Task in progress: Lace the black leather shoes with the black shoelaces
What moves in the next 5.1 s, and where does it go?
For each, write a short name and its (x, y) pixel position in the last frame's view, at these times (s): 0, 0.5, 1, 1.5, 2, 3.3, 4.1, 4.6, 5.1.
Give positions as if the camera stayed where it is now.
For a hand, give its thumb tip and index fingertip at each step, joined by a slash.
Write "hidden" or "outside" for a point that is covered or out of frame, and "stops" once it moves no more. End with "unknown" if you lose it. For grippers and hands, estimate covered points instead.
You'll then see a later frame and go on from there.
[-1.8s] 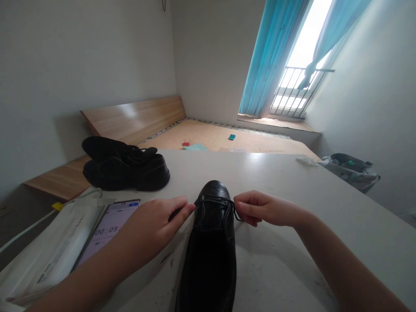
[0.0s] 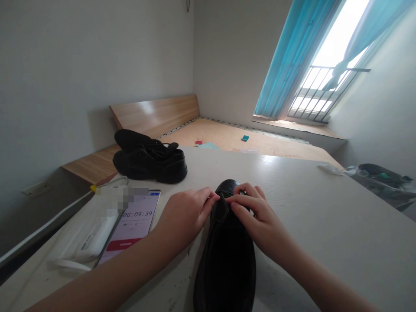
black shoelace: (222, 199) (238, 190) (228, 206) (256, 205) (255, 212) (264, 194) (260, 191) (256, 192) (259, 200)
left hand: (216, 197)/(212, 203) (217, 196)/(220, 196) (229, 213)/(235, 203) (222, 201)/(241, 197) (245, 209)/(247, 211) (267, 165)/(278, 172) (258, 177)/(261, 173) (254, 170)/(252, 174) (264, 177)/(261, 188)
right hand: (232, 202)/(221, 207) (262, 176)/(259, 179) (230, 208)/(231, 215) (259, 197)/(247, 189) (258, 220)/(259, 211) (282, 171)/(277, 199) (260, 172)/(246, 176) (254, 177)/(243, 194) (259, 178)/(255, 205)

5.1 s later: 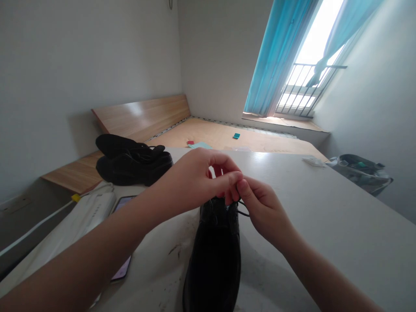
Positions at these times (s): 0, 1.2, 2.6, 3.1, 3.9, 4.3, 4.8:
black shoelace: (238, 198) (211, 160) (255, 162) (261, 173) (233, 193) (228, 211) (229, 214)
black leather shoe: (214, 248) (215, 248) (214, 253) (218, 253) (224, 254) stops
left hand: (242, 175)/(240, 186) (214, 189)/(224, 197) (246, 191)/(250, 189) (234, 222)/(235, 222) (215, 122)/(219, 154) (198, 194)/(195, 209) (199, 222)/(187, 235)
right hand: (237, 177)/(235, 203) (201, 130)/(219, 177) (268, 73)/(288, 107) (274, 94)/(309, 106) (283, 93)/(304, 104) (251, 192)/(251, 207) (258, 239)/(270, 256)

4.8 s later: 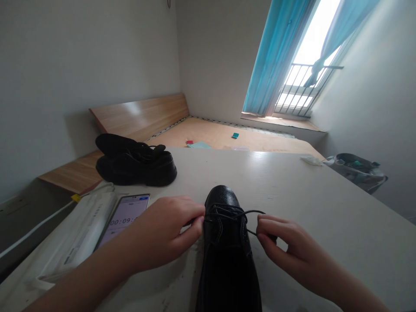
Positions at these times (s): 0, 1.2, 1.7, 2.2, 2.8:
black shoelace: (231, 212) (233, 214) (232, 216) (231, 217) (253, 250)
black leather shoe: (227, 250) (226, 255) (226, 261) (227, 265) hidden
left hand: (202, 220)/(190, 233) (224, 238)/(214, 235) (203, 231)/(217, 226) (210, 229)/(213, 232) (238, 226)/(236, 229)
right hand: (260, 236)/(272, 252) (249, 253)/(240, 218) (266, 247)/(242, 232) (258, 239)/(248, 243) unknown

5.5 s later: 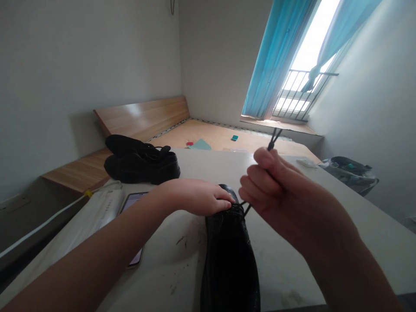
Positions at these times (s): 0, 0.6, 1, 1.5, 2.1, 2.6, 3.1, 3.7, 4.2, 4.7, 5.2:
black shoelace: (250, 198) (251, 181) (249, 177) (246, 181) (232, 178) (240, 182) (239, 196) (234, 211) (233, 211) (234, 209) (234, 191)
black leather shoe: (230, 250) (233, 235) stops
left hand: (229, 206)/(231, 213) (248, 192)/(240, 202) (242, 177)/(240, 183) (250, 193)/(243, 200) (236, 166)/(234, 177) (244, 180)/(238, 196) (226, 190)/(218, 206) (217, 211)/(217, 208) (222, 211)/(212, 226) (222, 202)/(226, 217) (231, 188)/(236, 195)
right hand: (257, 152)/(266, 172) (261, 140)/(257, 156) (253, 148)/(244, 154) (246, 154)/(240, 149) (240, 174)/(248, 193) (228, 187)/(235, 201) (270, 176)/(268, 191) (252, 215)/(249, 218) (246, 217)/(248, 225) (249, 216)/(253, 225) (236, 185)/(236, 194)

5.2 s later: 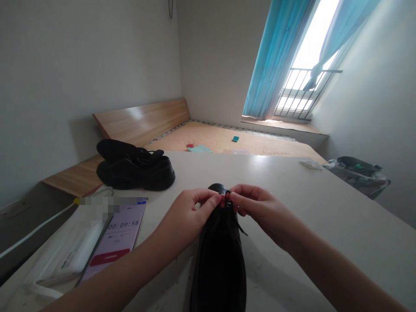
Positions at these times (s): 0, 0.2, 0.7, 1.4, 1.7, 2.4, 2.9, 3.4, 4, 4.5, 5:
black shoelace: (226, 200) (224, 199) (228, 202) (227, 202) (227, 203) (229, 205) (226, 206) (230, 208) (227, 207) stops
left hand: (223, 197)/(229, 204) (223, 201)/(226, 203) (226, 197)/(227, 201) (223, 199)/(217, 196) (223, 200)/(227, 200) (231, 200)/(228, 211) (223, 208)/(229, 203) (224, 213)/(233, 209) (222, 207)/(223, 208) (217, 209)/(219, 210) (207, 214)/(210, 212)
right hand: (228, 194)/(228, 203) (224, 189)/(224, 198) (224, 199)/(231, 211) (227, 204)/(227, 210) (230, 204)/(230, 210) (231, 211)/(233, 215) (231, 209)/(231, 209) (226, 211)/(226, 212) (228, 211)/(225, 208) (227, 201)/(228, 210) (234, 199)/(229, 207)

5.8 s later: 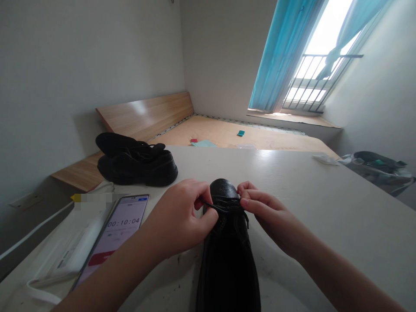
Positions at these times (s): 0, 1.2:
left hand: (209, 210)/(206, 213) (235, 212)/(217, 224)

